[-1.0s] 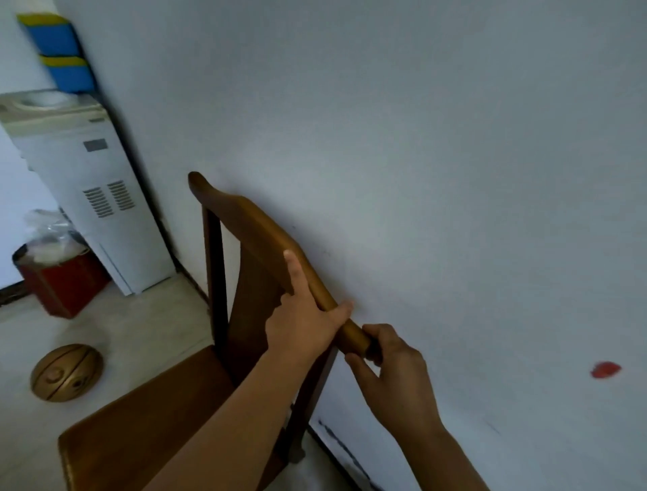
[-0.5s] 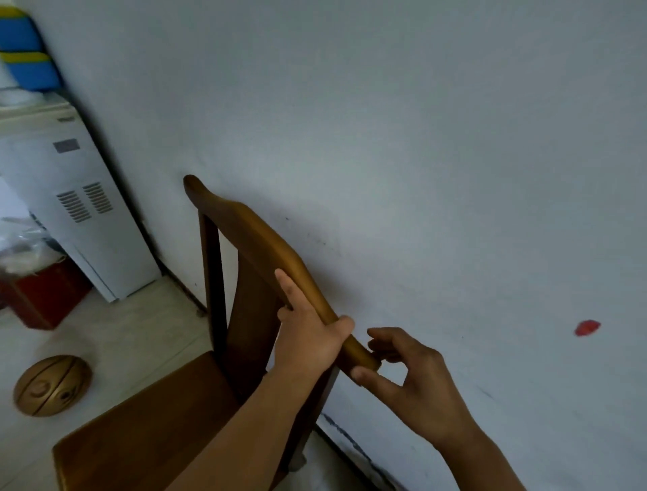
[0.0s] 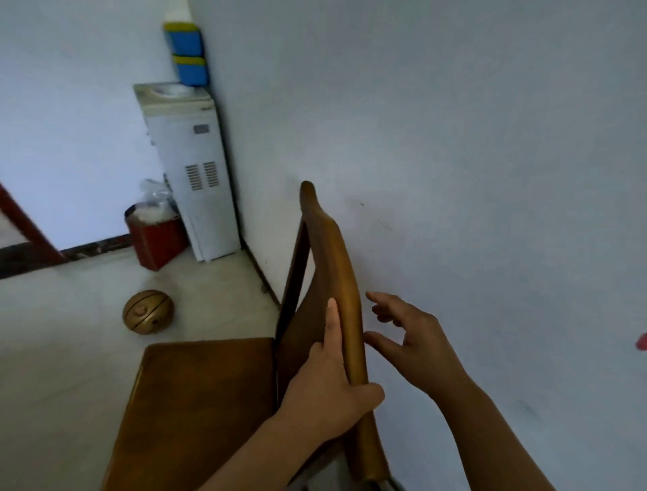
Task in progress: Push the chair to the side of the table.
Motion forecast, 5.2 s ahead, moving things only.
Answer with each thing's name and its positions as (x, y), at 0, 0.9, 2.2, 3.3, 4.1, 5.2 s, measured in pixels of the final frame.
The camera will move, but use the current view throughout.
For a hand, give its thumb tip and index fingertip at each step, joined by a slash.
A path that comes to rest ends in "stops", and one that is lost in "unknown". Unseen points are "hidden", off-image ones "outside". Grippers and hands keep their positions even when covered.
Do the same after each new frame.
wooden dining chair: (293, 354) outside outside outside outside outside
left hand: (386, 386)/(331, 293) outside outside outside outside outside
right hand: (358, 333)/(361, 289) outside/(234, 337) outside outside outside outside

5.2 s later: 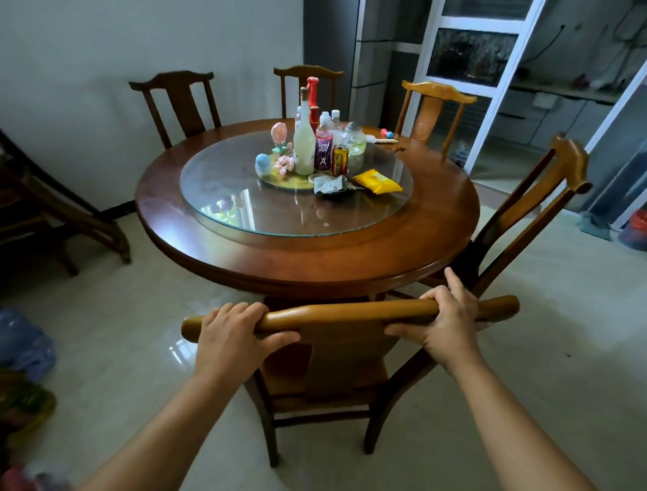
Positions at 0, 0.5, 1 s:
wooden dining chair: (339, 364) (384, 346) (398, 339)
left hand: (298, 334)/(272, 319) (349, 316)/(313, 312) (360, 316)/(319, 307)
right hand: (386, 327)/(416, 307) (426, 303)/(443, 284) (431, 297)/(445, 275)

